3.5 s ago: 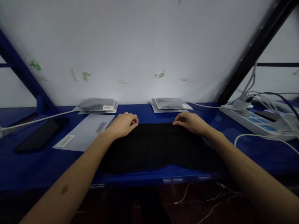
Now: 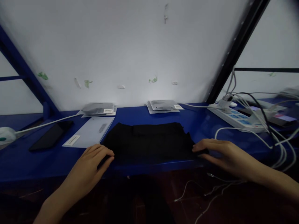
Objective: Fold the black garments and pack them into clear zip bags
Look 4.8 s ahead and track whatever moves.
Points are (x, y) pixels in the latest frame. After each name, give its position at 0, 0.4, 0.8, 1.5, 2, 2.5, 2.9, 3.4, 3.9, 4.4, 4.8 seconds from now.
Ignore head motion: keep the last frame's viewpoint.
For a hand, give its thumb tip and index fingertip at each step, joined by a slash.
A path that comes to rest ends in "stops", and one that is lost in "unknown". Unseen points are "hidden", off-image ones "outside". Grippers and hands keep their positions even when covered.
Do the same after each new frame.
black garment: (149, 142) (147, 132) (149, 131) (151, 132) (151, 132) (151, 132) (151, 132) (152, 131) (150, 132) (153, 131) (146, 130)
left hand: (113, 158)/(114, 156) (115, 124)/(117, 125) (135, 125)/(134, 127) (143, 128)/(144, 131) (144, 129)/(144, 131) (145, 129)/(145, 132) (145, 129)/(145, 132) (146, 128)/(146, 128) (150, 146)/(148, 142) (151, 148)/(149, 145) (157, 157)/(157, 156)
right hand: (201, 155)/(194, 154) (176, 121)/(175, 122) (174, 122)/(172, 120) (174, 123)/(172, 122) (175, 123)/(172, 123) (174, 123)/(172, 123) (175, 124)/(173, 123) (174, 123)/(174, 124) (175, 123)/(176, 123) (182, 117)/(180, 113) (155, 101)/(151, 100)

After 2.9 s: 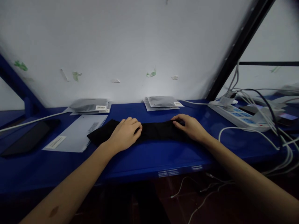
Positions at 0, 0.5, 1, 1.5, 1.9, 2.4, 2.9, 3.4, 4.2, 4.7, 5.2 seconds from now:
black garment: (148, 131) (148, 131) (146, 131) (150, 131) (142, 131) (137, 136) (155, 136) stops
clear zip bag with label: (76, 133) (76, 133) (76, 133) (76, 133) (76, 133) (76, 133) (76, 133) (76, 133) (115, 120) stops
left hand: (141, 129)/(141, 131) (142, 128)/(143, 128) (147, 149)/(145, 144) (148, 151)/(146, 148) (155, 161)/(154, 161) (157, 165)/(151, 169) (153, 158)/(144, 165) (114, 132)/(113, 134) (123, 126)/(119, 128) (124, 124)/(121, 126) (124, 125)/(122, 126)
right hand: (174, 122)/(171, 122) (173, 122)/(173, 123) (174, 122)/(175, 122) (183, 116)/(180, 111) (152, 97)/(148, 97) (127, 127)/(125, 118) (152, 121)/(151, 118) (152, 119)/(150, 116) (154, 120)/(152, 121) stops

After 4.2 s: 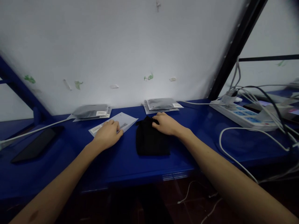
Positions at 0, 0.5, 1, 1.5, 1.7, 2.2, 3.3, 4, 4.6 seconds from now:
black garment: (152, 138) (153, 138) (154, 138) (153, 138) (153, 138) (154, 140) (140, 144) (134, 134) (137, 134)
clear zip bag with label: (114, 124) (117, 124) (116, 124) (116, 124) (116, 124) (119, 123) (120, 122) (123, 119) (124, 122)
left hand: (122, 130)/(119, 132) (123, 128)/(121, 130) (124, 128)/(122, 130) (124, 129)/(121, 130) (124, 128)/(122, 130) (123, 129)/(123, 130) (124, 124)/(125, 127) (125, 127)/(127, 129) (127, 134)/(126, 137)
right hand: (153, 123)/(151, 124) (153, 123)/(151, 123) (153, 123)/(151, 123) (152, 123)/(150, 122) (152, 123)/(150, 122) (151, 125)/(147, 123) (133, 134)/(131, 134) (131, 126)/(130, 129) (136, 122)/(132, 125)

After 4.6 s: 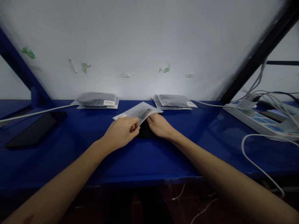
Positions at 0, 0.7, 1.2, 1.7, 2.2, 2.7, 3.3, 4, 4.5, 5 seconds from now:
black garment: (146, 128) (144, 126) (143, 122) (143, 120) (144, 115) (136, 117) (137, 116) (142, 114) (142, 113) (138, 109)
left hand: (137, 127)/(136, 130) (135, 126)/(135, 129) (131, 123)/(131, 123) (135, 125)/(135, 126) (133, 122)/(135, 122) (124, 118)/(126, 118) (127, 121)/(124, 118) (132, 128)/(140, 119) (134, 123)/(136, 125) (125, 110)/(128, 113)
right hand: (147, 115)/(142, 118) (146, 118)/(144, 124) (141, 124)/(141, 123) (142, 123)/(138, 123) (141, 130)/(133, 125) (148, 117)/(141, 117) (152, 117)/(148, 111) (164, 112)/(158, 110) (138, 124)/(138, 122) (150, 111)/(150, 112)

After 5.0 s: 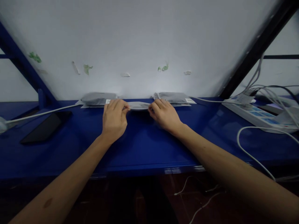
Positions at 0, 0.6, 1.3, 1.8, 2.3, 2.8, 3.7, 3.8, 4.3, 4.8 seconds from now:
black garment: (139, 107) (132, 120) (134, 125) (132, 124) (109, 101) hidden hidden hidden hidden hidden
clear zip bag with label: (139, 106) (128, 121) (131, 126) (130, 126) (108, 104) (99, 94) (97, 95) stops
left hand: (126, 107)/(129, 110) (140, 117)/(140, 116) (134, 115)/(131, 118) (123, 111)/(122, 111) (95, 78)/(93, 83) (105, 78)/(107, 84) (133, 113)/(134, 114) (136, 114)/(136, 116) stops
right hand: (150, 108)/(150, 110) (153, 116)/(152, 113) (155, 115)/(154, 116) (154, 115)/(154, 116) (153, 114)/(153, 116) (152, 113)/(153, 114) (153, 114)/(153, 115) (153, 114)/(153, 115) (154, 113)/(154, 115) (186, 107)/(193, 101)

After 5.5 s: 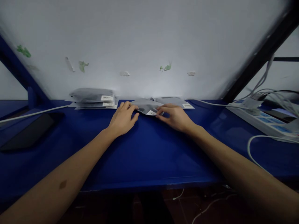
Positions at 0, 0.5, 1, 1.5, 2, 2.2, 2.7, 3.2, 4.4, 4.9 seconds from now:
clear zip bag with label: (146, 106) (144, 120) (143, 134) (144, 135) (143, 133) (143, 132) (141, 130) (144, 132) (122, 131) (108, 131)
black garment: (146, 106) (145, 119) (145, 134) (147, 134) (145, 132) (146, 132) (144, 130) (147, 131) (163, 118) (153, 120)
left hand: (138, 113)/(139, 109) (140, 110)/(141, 114) (155, 131)/(149, 125) (159, 135)/(157, 121) (156, 131)/(154, 121) (154, 130)/(152, 119) (150, 127)/(148, 113) (154, 130)/(152, 113) (142, 119)/(138, 123) (134, 117)/(134, 115)
right hand: (158, 116)/(156, 116) (157, 107)/(160, 117) (160, 110)/(163, 118) (159, 114)/(162, 121) (164, 151)/(170, 162) (168, 139)/(170, 148) (153, 114)/(152, 118) (148, 121)/(152, 125) (163, 117)/(159, 116) (151, 118)/(155, 117)

